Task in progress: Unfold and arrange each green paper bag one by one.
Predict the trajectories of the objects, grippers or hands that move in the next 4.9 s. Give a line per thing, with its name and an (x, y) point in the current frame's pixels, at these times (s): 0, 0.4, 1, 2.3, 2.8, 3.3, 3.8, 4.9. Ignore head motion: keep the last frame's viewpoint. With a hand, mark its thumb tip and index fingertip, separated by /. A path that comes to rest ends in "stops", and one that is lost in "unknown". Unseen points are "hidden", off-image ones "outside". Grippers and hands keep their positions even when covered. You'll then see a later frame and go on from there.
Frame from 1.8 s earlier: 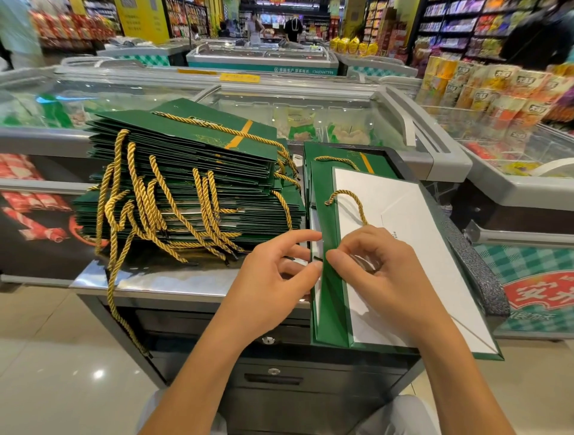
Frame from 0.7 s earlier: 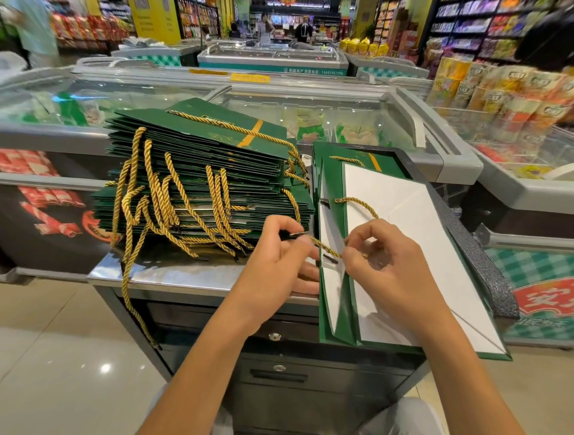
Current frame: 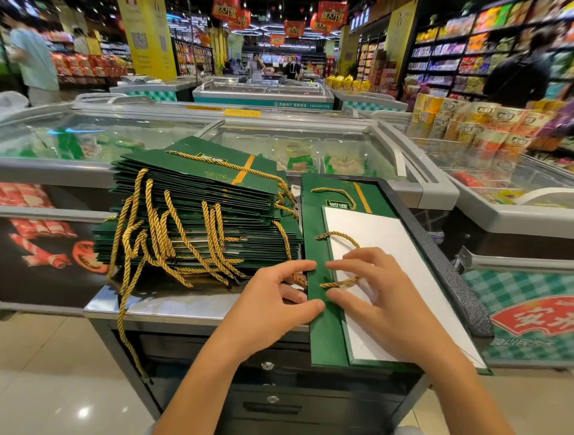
green paper bag with gold rope handles: (386, 283) (390, 280) (388, 258) (402, 181) (364, 203) (360, 205) (363, 199) (397, 192)
green paper bag with gold rope handles: (211, 163) (211, 163) (211, 163) (211, 163) (211, 163) (211, 163) (211, 163) (249, 163)
left hand: (324, 301)/(318, 258) (323, 302)/(317, 258) (342, 272)/(347, 234) (353, 209)/(333, 176) (338, 220)/(314, 212) (340, 213)/(329, 199) (345, 213)/(338, 207) (195, 157)/(178, 140)
right hand: (329, 295)/(325, 275) (367, 267)/(364, 266) (375, 244)/(370, 239) (449, 193)/(447, 186) (405, 216)/(401, 206) (360, 217)/(362, 205) (364, 214)/(367, 203) (311, 184)/(322, 183)

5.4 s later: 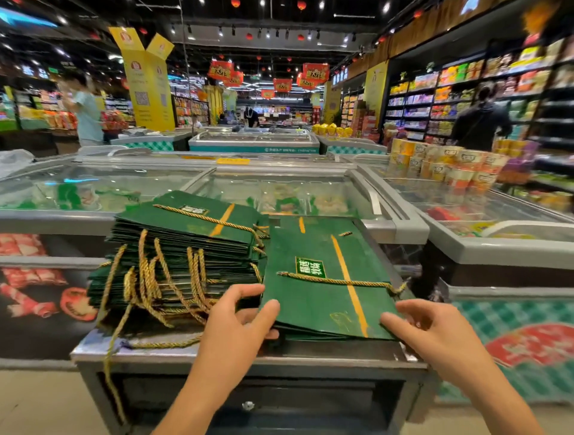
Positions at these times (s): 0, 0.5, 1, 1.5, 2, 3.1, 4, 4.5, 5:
green paper bag with gold rope handles: (327, 283) (333, 296) (345, 312) (351, 342) (346, 350) (352, 346) (347, 340) (348, 347) (351, 346)
left hand: (275, 303)/(268, 288) (276, 319)/(270, 298) (287, 332)/(283, 304) (292, 311)/(287, 315) (289, 316)/(284, 300) (291, 303)/(290, 288) (285, 312)/(273, 296) (287, 324)/(282, 295) (288, 325)/(283, 293)
right hand: (380, 315)/(391, 308) (395, 280)/(410, 291) (387, 273)/(386, 275) (332, 310)/(336, 312) (301, 287)/(296, 288) (303, 292)/(290, 285) (302, 297)/(287, 284) (310, 310)/(314, 309) (347, 275)/(344, 280)

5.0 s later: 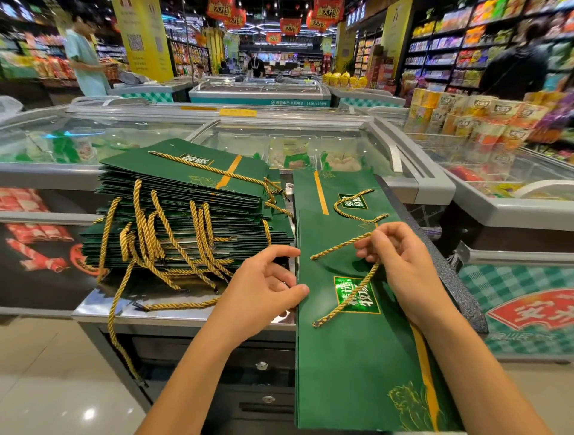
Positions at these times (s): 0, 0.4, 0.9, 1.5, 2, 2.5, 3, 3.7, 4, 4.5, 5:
green paper bag with gold rope handles: (372, 309) (373, 305) (355, 256) (421, 199) (373, 266) (375, 270) (380, 268) (375, 267) (378, 267) stops
left hand: (306, 287)/(300, 253) (308, 286)/(301, 256) (281, 237)/(284, 216) (295, 192)/(305, 177) (313, 288)/(300, 237) (315, 293)/(304, 248) (316, 294)/(304, 250) (317, 293)/(311, 252) (310, 288)/(309, 255) (304, 286)/(306, 252) (302, 284)/(306, 247)
right hand: (373, 234)/(368, 240) (366, 238)/(366, 237) (428, 226)/(432, 215) (504, 190)/(488, 189) (412, 268)/(409, 253) (313, 234)/(309, 208) (305, 219)/(308, 229) (326, 257)/(321, 245) (327, 264)/(323, 263) (332, 278)/(326, 272) (333, 278)/(328, 271)

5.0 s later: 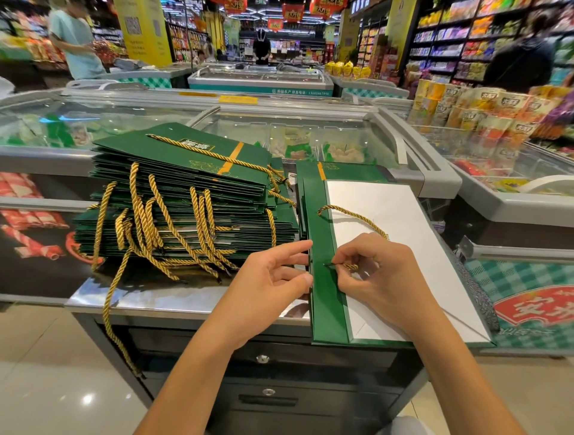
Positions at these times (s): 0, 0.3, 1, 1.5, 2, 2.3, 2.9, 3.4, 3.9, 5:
green paper bag with gold rope handles: (387, 257) (389, 259) (384, 257) (386, 255) (389, 255) (393, 266) (394, 262) (388, 242) (426, 126) (361, 194)
left hand: (306, 277)/(311, 239) (310, 274)/(313, 237) (324, 277)/(329, 255) (297, 253)/(296, 256) (323, 283)/(319, 238) (328, 289)/(321, 245) (323, 278)/(313, 239) (305, 236)/(318, 218) (313, 153)/(320, 142) (313, 190)/(316, 170)
right hand: (338, 272)/(334, 265) (337, 270)/(332, 266) (340, 269)/(324, 260) (345, 265)/(327, 258) (355, 247)/(344, 230) (345, 267)/(335, 248) (387, 237)/(384, 236) (435, 213)/(440, 199) (523, 128)/(503, 135) (402, 201)/(397, 191)

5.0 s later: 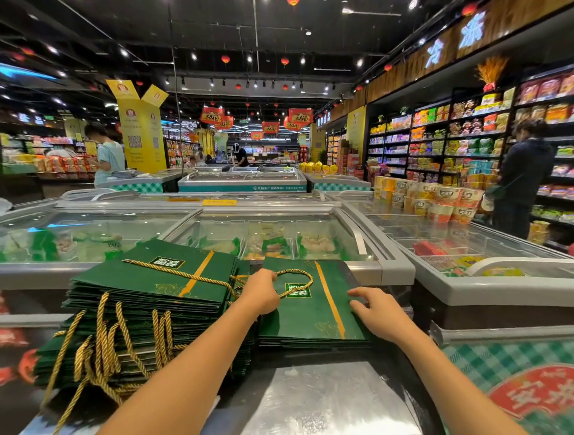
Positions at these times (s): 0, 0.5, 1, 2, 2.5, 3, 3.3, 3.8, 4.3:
green paper bag with gold rope handles: (311, 299) (306, 298) (298, 297) (290, 298) stops
green paper bag with gold rope handles: (163, 268) (163, 268) (163, 268) (199, 271) (296, 324) (309, 347) (310, 351) (295, 359) (314, 376)
left hand: (272, 295)/(275, 275) (302, 298)/(293, 283) (296, 287)/(291, 281) (127, 264)/(115, 254) (224, 354)/(220, 347) (241, 377)/(237, 384) (246, 371)/(239, 395) (226, 374)/(220, 399) (247, 391)/(236, 399)
right hand: (351, 300)/(347, 289) (315, 299)/(318, 287) (308, 291)/(312, 286) (242, 281)/(252, 296) (357, 359)/(360, 360) (367, 361)/(374, 356) (369, 363)/(375, 353) (366, 373)/(366, 324) (335, 360)/(319, 345)

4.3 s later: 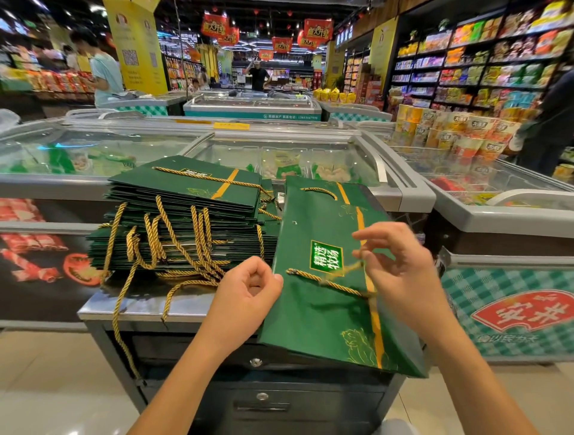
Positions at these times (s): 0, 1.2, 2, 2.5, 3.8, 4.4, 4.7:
green paper bag with gold rope handles: (341, 274) (347, 294) (348, 304) (348, 301) (349, 302) (348, 307) (349, 307)
left hand: (284, 278)/(273, 283) (292, 273)/(286, 268) (298, 293)/(294, 271) (290, 270)/(298, 270) (266, 248)/(270, 259) (295, 279)/(282, 276) (296, 279)/(283, 276)
right hand: (365, 258)/(353, 243) (352, 316)/(351, 315) (308, 253)/(306, 252) (306, 254)/(302, 249) (313, 256)/(296, 245) (316, 267)/(316, 264) (340, 244)/(338, 246)

